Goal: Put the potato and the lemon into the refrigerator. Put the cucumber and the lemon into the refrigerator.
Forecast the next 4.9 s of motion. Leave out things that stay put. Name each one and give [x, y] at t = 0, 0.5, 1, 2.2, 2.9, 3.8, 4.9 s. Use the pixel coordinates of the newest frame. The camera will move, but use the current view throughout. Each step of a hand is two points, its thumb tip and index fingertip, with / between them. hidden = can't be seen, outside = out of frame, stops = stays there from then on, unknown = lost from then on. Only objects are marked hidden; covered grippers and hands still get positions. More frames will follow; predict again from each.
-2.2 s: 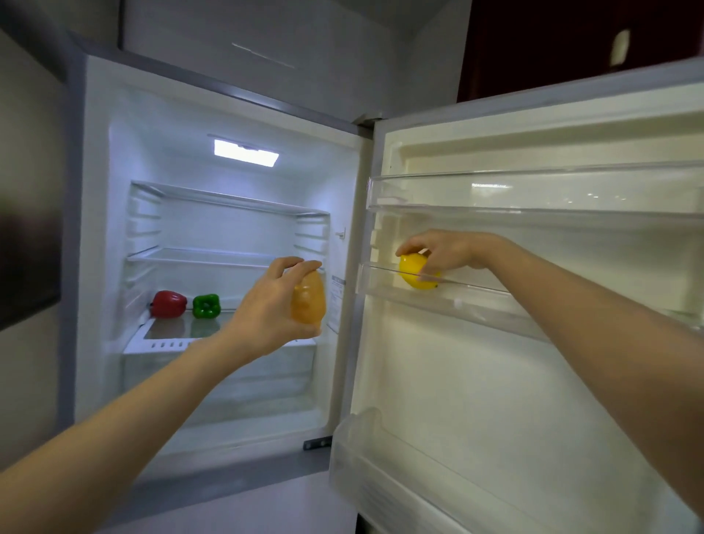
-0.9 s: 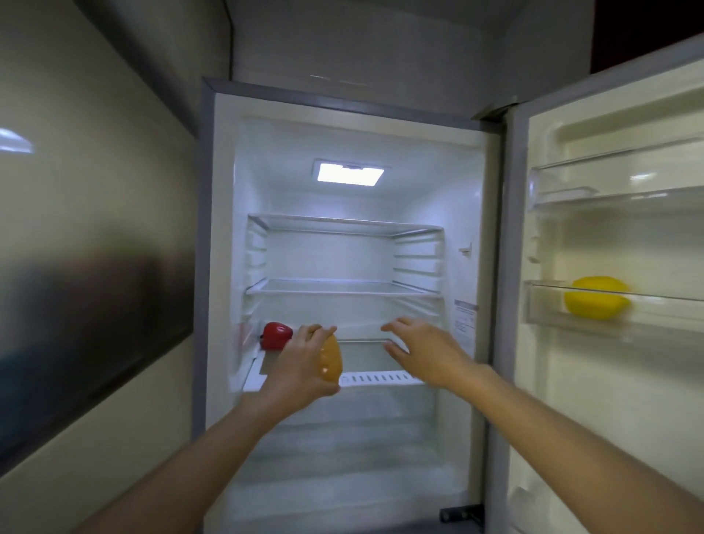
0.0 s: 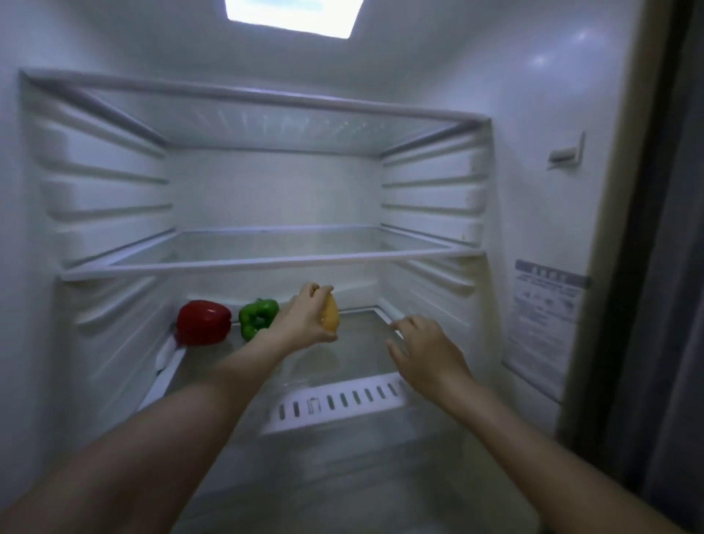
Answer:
tan potato: [328, 314] [331, 309] [343, 318] [343, 318] [343, 318] hidden hidden
left hand: [340, 336]/[331, 284] [338, 324]/[333, 288] [346, 336]/[335, 312] outside unknown
right hand: [391, 333]/[392, 320] [392, 335]/[393, 323] [412, 365]/[413, 342] unknown

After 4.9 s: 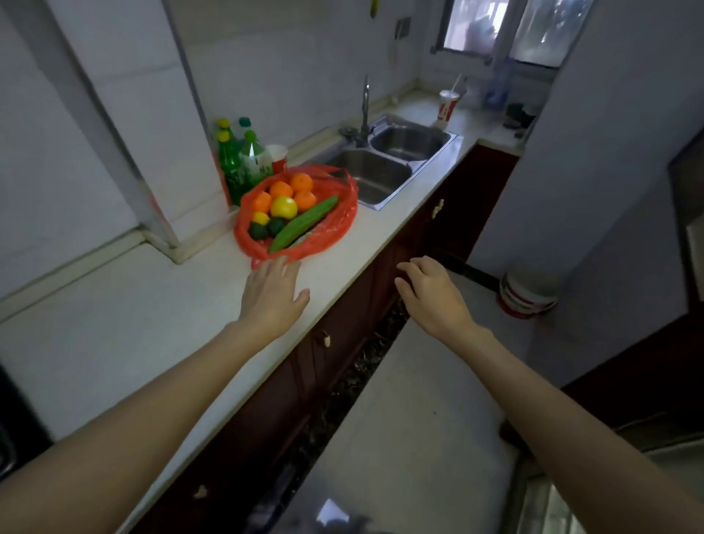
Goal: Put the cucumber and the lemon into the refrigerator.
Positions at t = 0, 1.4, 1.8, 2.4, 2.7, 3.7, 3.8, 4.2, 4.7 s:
dark green lime: [276, 226] [276, 226] [276, 226] [276, 222] [272, 216] [249, 235] [243, 241] [248, 263] [280, 315]
yellow apple: [284, 208] [284, 208] [284, 208] [284, 208] [283, 209] [268, 205] [263, 206] [240, 219] [210, 259]
left hand: [307, 287]/[296, 262] [291, 219]/[274, 212] [287, 219]/[269, 215] [285, 220]/[270, 215] [283, 213]/[264, 206] [260, 230]/[238, 225] [256, 236]/[232, 230] [262, 251]/[235, 253] [294, 287]/[265, 297]
right hand: [400, 277]/[403, 262] [318, 187]/[312, 184] [319, 191]/[311, 193] [314, 185]/[306, 190] [297, 201]/[287, 195] [278, 210]/[261, 184] [275, 210]/[256, 184] [270, 219]/[229, 191] [263, 252]/[200, 207]

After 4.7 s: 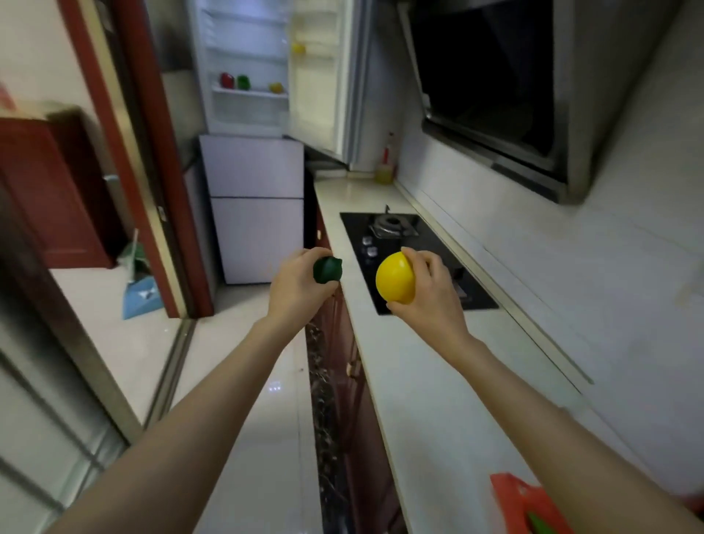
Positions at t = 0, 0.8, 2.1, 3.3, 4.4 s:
dark green lime: [327, 270] [187, 137] [215, 76] [224, 50] [220, 41]
yellow apple: [397, 279] [264, 144] [247, 77] [234, 38] [226, 40]
left hand: [337, 281]/[331, 253] [193, 143]/[187, 118] [217, 80]/[216, 68] [228, 54]/[225, 44] [223, 44]/[221, 33]
right hand: [387, 302]/[404, 247] [262, 162]/[268, 119] [249, 91]/[249, 66] [232, 46]/[237, 27] [226, 47]/[224, 31]

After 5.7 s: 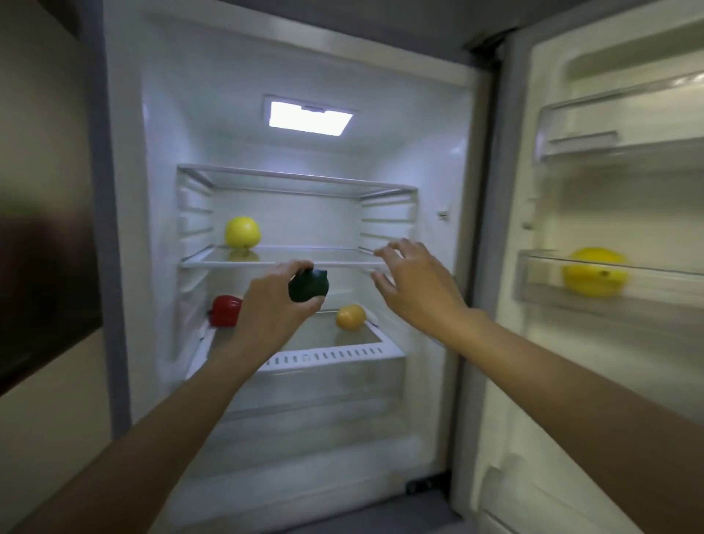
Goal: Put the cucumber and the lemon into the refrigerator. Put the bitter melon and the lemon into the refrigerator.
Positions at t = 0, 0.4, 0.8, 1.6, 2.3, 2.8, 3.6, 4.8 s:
dark green lime: [308, 285] [477, 387] outside outside outside outside hidden hidden
left hand: [323, 299]/[316, 266] [474, 392]/[464, 341] outside outside outside unknown
right hand: [373, 267]/[375, 246] [531, 385]/[521, 349] outside outside outside unknown

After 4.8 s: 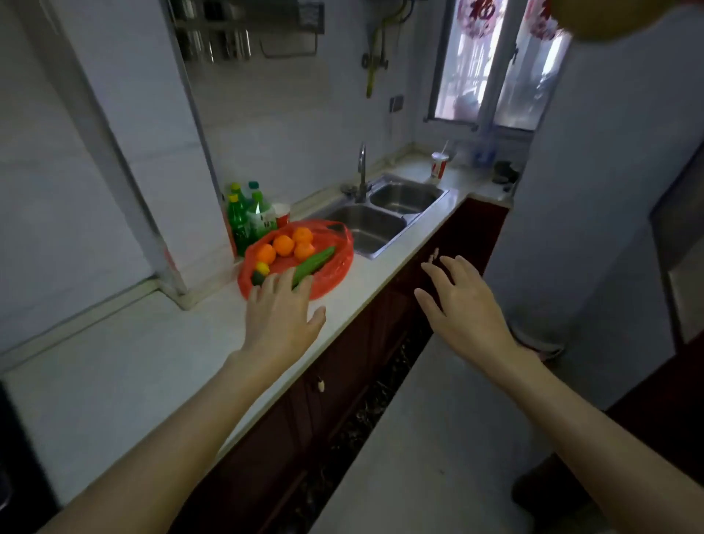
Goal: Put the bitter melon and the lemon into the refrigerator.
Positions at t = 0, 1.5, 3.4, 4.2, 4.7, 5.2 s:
green bitter melon: [311, 265] [311, 265] [255, 284] [269, 287] [222, 337] outside
yellow lemon: [262, 269] [262, 269] hidden hidden [200, 308] outside
left hand: [322, 307]/[310, 277] [306, 272]/[291, 264] [266, 299]/[244, 293] [281, 301]/[259, 299] [234, 353]/[199, 361] outside
right hand: [420, 288]/[429, 259] [319, 243]/[314, 241] unknown

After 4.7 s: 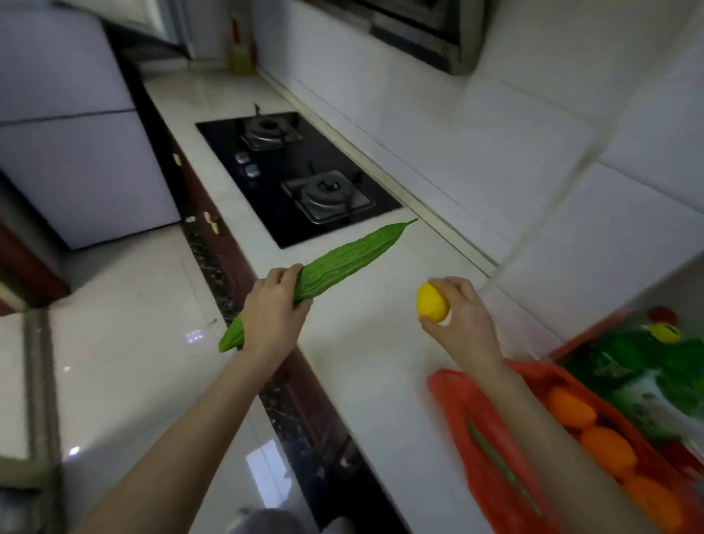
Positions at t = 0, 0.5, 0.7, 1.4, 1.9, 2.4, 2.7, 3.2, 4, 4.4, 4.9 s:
green bitter melon: [313, 279] outside outside outside outside outside outside outside outside outside outside
yellow lemon: [432, 302] [194, 172] [109, 124] outside outside outside outside outside outside outside outside
left hand: [308, 299]/[299, 263] [17, 185]/outside outside outside outside outside outside outside outside outside outside
right hand: [422, 321]/[429, 283] [145, 177]/[147, 132] [53, 126]/[46, 77] outside outside outside outside outside outside outside outside

